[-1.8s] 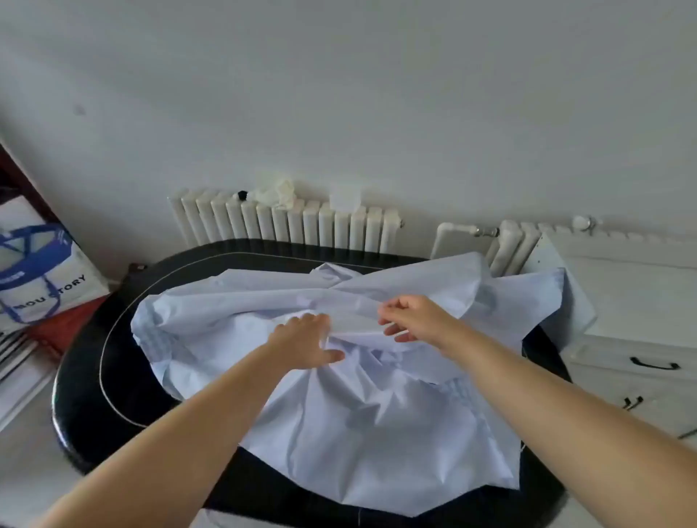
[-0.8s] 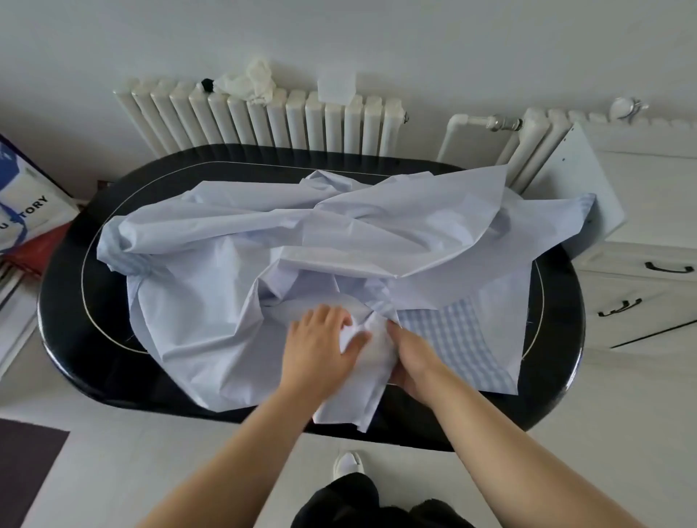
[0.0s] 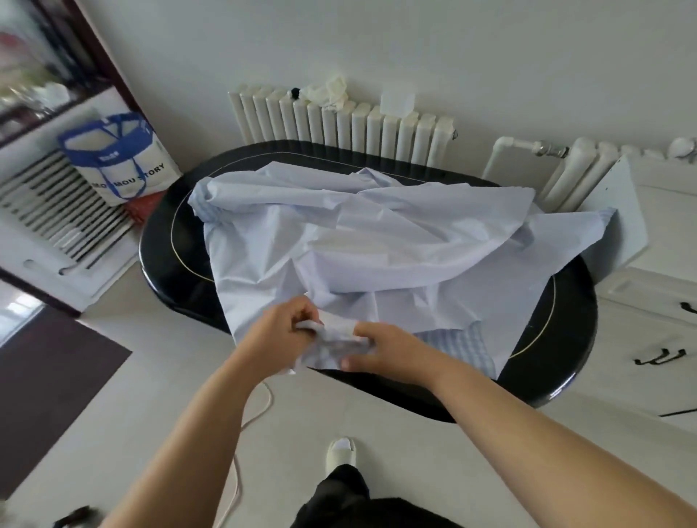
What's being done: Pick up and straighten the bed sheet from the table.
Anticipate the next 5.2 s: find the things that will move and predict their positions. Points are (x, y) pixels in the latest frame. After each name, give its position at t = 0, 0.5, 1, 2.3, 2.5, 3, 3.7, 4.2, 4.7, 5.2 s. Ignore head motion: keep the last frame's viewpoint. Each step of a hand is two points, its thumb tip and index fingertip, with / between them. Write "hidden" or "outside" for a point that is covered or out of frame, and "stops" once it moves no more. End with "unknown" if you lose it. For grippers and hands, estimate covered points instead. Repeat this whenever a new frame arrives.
blue and white checked bed sheet: (370, 267) (380, 289) (386, 279) (402, 275) (416, 289) (430, 325) (346, 304) (328, 288) (338, 271) (334, 269)
left hand: (304, 330)/(312, 325) (343, 360)/(336, 362) (273, 282)/(298, 297) (462, 289)/(468, 295) (414, 305)/(395, 272) (461, 422)/(451, 444) (219, 273)/(189, 286) (209, 252)/(199, 270) (253, 255)/(255, 263) (214, 189)/(242, 226)
right hand: (337, 358)/(356, 356) (335, 392)/(307, 375) (405, 373)/(394, 369) (448, 316)/(441, 316) (496, 319)/(487, 321) (576, 344)/(569, 345) (303, 276)/(305, 270) (290, 245)/(297, 253) (253, 273)/(290, 248) (266, 279)/(265, 285)

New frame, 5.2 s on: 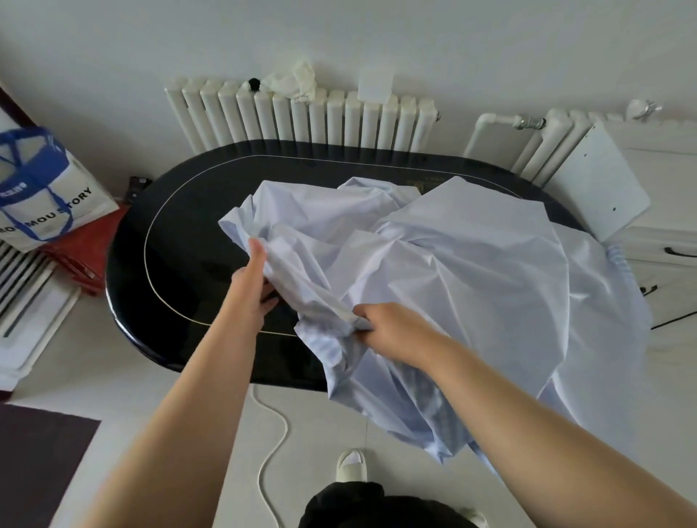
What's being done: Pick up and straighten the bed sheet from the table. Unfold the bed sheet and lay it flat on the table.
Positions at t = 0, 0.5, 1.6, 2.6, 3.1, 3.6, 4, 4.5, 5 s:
blue and white checked bed sheet: (436, 299) (477, 330) outside outside outside outside outside outside outside
left hand: (263, 229)/(283, 263) (325, 227)/(301, 222) outside outside outside outside outside outside outside
right hand: (355, 328)/(356, 335) (467, 432)/(464, 424) outside outside unknown

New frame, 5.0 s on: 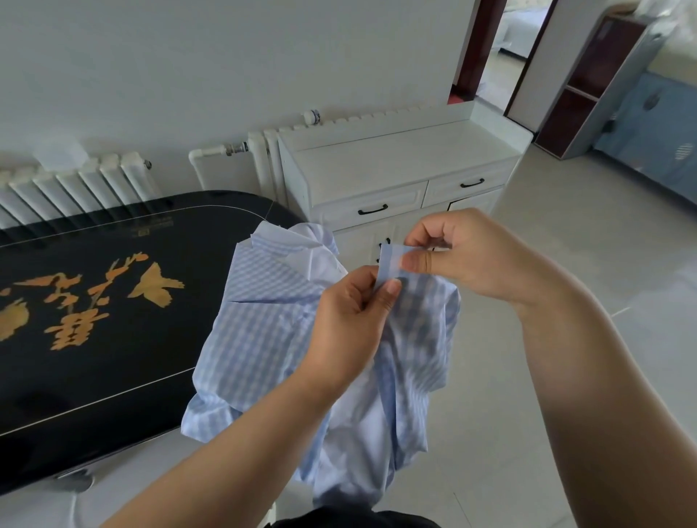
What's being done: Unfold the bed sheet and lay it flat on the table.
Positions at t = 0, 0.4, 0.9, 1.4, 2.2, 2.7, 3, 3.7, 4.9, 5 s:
blue and white checked bed sheet: (310, 348) (317, 347) (344, 347) (348, 359) (431, 357) (436, 386) (426, 373) (395, 377) (415, 376) (416, 377)
left hand: (398, 281)/(411, 284) (401, 276)/(403, 250) (412, 360)/(386, 330) (243, 353)/(200, 356) (423, 293)/(431, 294) (445, 326)/(431, 289) (400, 302)/(406, 304) (345, 357)/(347, 347) (340, 303)/(332, 310) (335, 302)/(324, 323)
right hand: (393, 264)/(406, 260) (394, 255)/(401, 258) (454, 203)/(458, 229) (462, 245)/(475, 280) (500, 261)/(511, 295) (474, 242)/(468, 257) (495, 220)/(490, 241) (527, 162)/(510, 173) (637, 188)/(617, 215) (636, 197)/(616, 221)

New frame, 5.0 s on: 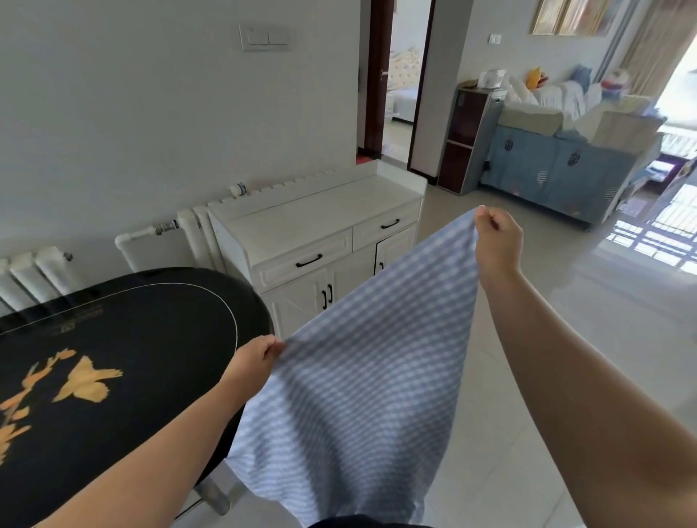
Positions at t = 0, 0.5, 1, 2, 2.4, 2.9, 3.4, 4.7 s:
blue and white checked bed sheet: (365, 386) (349, 350) (343, 348) (328, 380) (348, 387) (377, 370) (387, 359) (357, 328)
left hand: (284, 341)/(277, 362) (291, 218)/(290, 244) (274, 220)/(259, 226) (333, 225)/(325, 247) (367, 243)/(370, 252) (345, 306)/(328, 303) (340, 321)/(325, 325) (208, 208)/(189, 213)
right hand: (479, 211)/(473, 229) (537, 249)/(531, 249) (523, 225)/(513, 233) (350, 278)/(347, 283) (366, 272)/(368, 286) (408, 217)/(411, 233) (445, 198)/(446, 222) (486, 223)/(467, 230)

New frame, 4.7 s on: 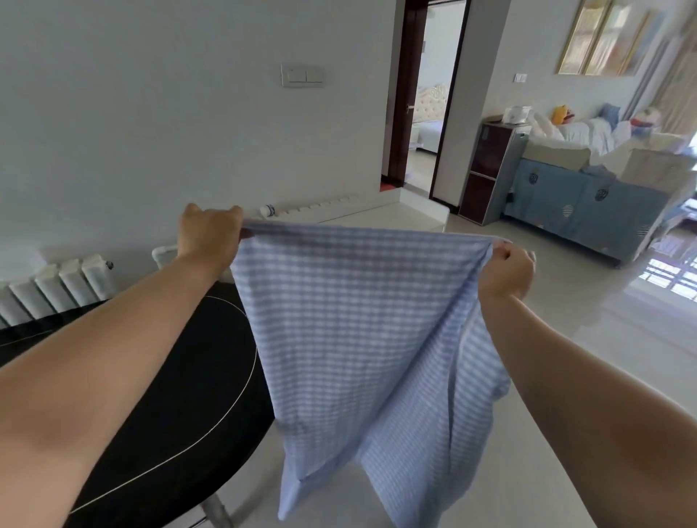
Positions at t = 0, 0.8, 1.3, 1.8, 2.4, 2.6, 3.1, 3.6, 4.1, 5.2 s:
blue and white checked bed sheet: (376, 348) (390, 369) (386, 362) (386, 363) (385, 354) (386, 356) (385, 360) (377, 387) (364, 418) (374, 417)
left hand: (246, 228)/(229, 231) (258, 277)/(246, 279) (266, 287)/(264, 276) (265, 329)/(253, 336) (244, 250)/(244, 264) (248, 247)/(244, 261) (341, 237)/(345, 252) (400, 280)/(414, 285) (389, 289)/(398, 280) (401, 280)/(399, 283)
right hand: (507, 254)/(488, 259) (504, 262)/(496, 280) (465, 244)/(461, 266) (474, 238)/(467, 256) (508, 239)/(498, 256) (511, 241)/(504, 259) (464, 256)/(452, 273) (414, 272)/(401, 279) (398, 284)/(391, 294) (415, 290)/(400, 292)

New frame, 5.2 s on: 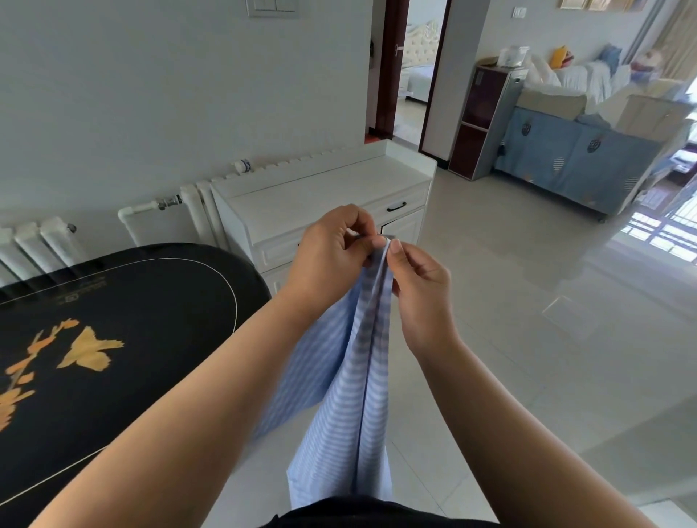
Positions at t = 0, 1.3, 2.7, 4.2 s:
blue and white checked bed sheet: (343, 381) (369, 335) (380, 318) (394, 323)
left hand: (373, 236)/(370, 240) (331, 287)/(316, 252) (283, 338)/(267, 322) (238, 318)/(243, 310)
right hand: (389, 246)/(371, 249) (427, 180)/(438, 210) (454, 135)/(462, 163) (485, 174)/(483, 199)

